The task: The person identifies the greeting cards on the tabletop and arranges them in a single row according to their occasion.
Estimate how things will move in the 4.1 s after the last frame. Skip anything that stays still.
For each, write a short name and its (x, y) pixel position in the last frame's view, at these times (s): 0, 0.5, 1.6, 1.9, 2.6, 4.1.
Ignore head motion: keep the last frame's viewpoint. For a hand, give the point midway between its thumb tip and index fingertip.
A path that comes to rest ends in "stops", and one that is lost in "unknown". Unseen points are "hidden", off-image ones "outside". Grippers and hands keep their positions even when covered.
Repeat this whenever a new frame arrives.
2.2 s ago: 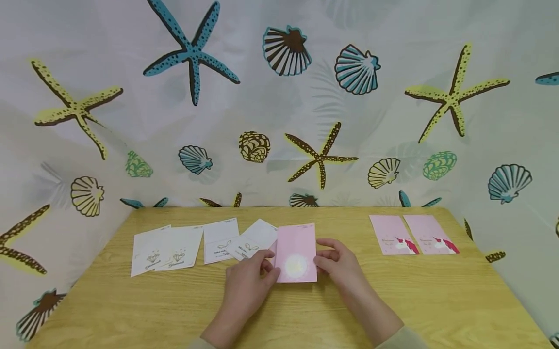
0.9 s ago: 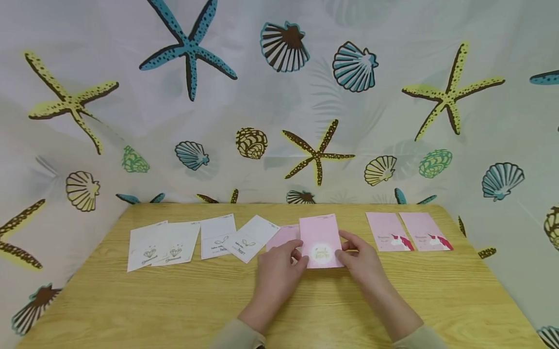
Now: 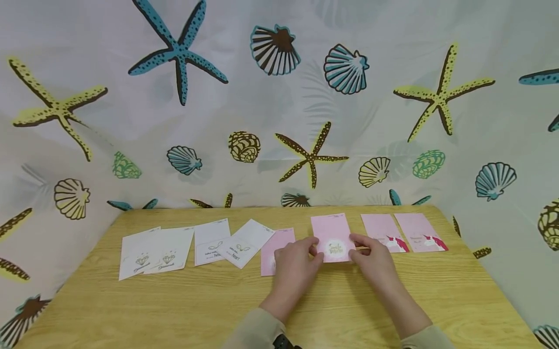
pink card with white circle: (333, 238) (338, 235) (341, 239) (342, 241) (344, 240) (348, 233)
left hand: (302, 241) (308, 239) (313, 241) (314, 245) (321, 259) (327, 251)
right hand: (328, 237) (334, 238) (334, 242) (335, 244) (334, 256) (336, 249)

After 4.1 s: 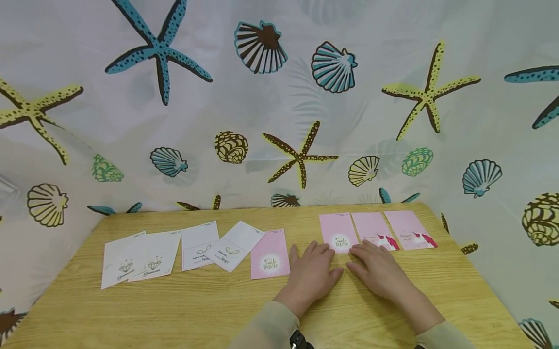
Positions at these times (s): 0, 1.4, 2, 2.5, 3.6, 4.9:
left hand: (318, 251) (310, 245) (278, 243) (246, 245) (241, 256) (242, 257)
right hand: (327, 249) (325, 244) (307, 240) (286, 242) (266, 247) (270, 243)

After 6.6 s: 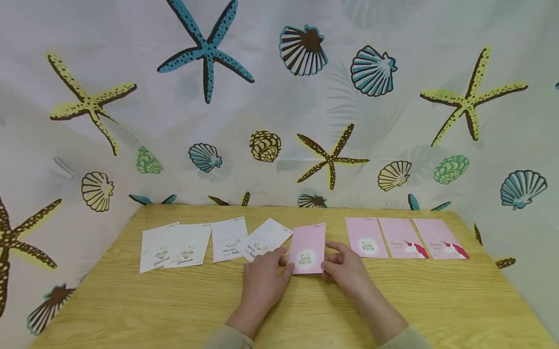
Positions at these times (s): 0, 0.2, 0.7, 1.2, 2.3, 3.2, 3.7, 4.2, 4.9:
pink card with white circle: (307, 249) (310, 247) (316, 239) (322, 235) (327, 237) stops
left hand: (275, 250) (278, 250) (283, 243) (290, 239) (295, 238) stops
right hand: (304, 245) (307, 244) (314, 239) (319, 237) (323, 238) (325, 240) (320, 242) stops

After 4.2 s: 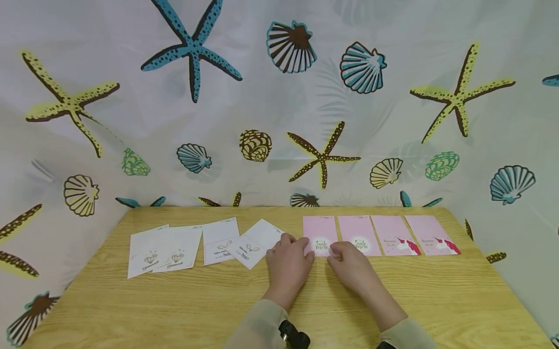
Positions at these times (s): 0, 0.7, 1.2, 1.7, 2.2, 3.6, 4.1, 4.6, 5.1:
left hand: (293, 239) (292, 239) (265, 236) (237, 235) (227, 236) (227, 241) stops
right hand: (312, 244) (312, 242) (302, 237) (284, 237) (269, 236) (259, 237) stops

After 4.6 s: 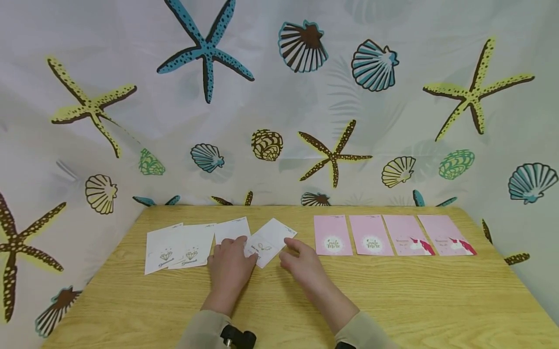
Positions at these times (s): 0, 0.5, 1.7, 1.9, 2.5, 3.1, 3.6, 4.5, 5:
white card with heart lettering: (269, 242) (270, 241) (268, 240) (267, 236) (276, 225) (287, 227) (290, 230) (294, 234) (294, 234)
left hand: (239, 240) (237, 242) (233, 236) (232, 233) (241, 231) (258, 232) (263, 234) (266, 238) (266, 238)
right hand: (268, 238) (269, 238) (268, 239) (270, 238) (275, 230) (288, 228) (291, 236) (290, 240) (287, 242)

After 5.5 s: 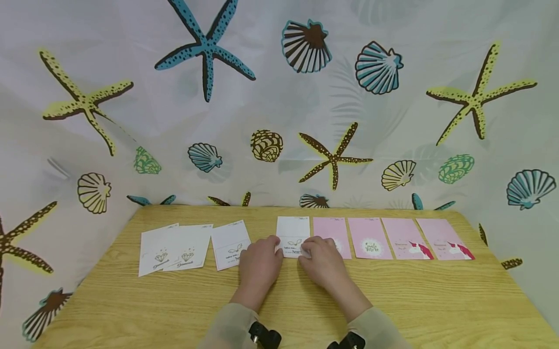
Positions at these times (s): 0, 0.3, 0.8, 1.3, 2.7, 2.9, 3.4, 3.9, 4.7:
left hand: (266, 239) (267, 240) (266, 237) (238, 232) (208, 247) stops
right hand: (286, 245) (286, 246) (286, 244) (278, 235) (236, 241) stops

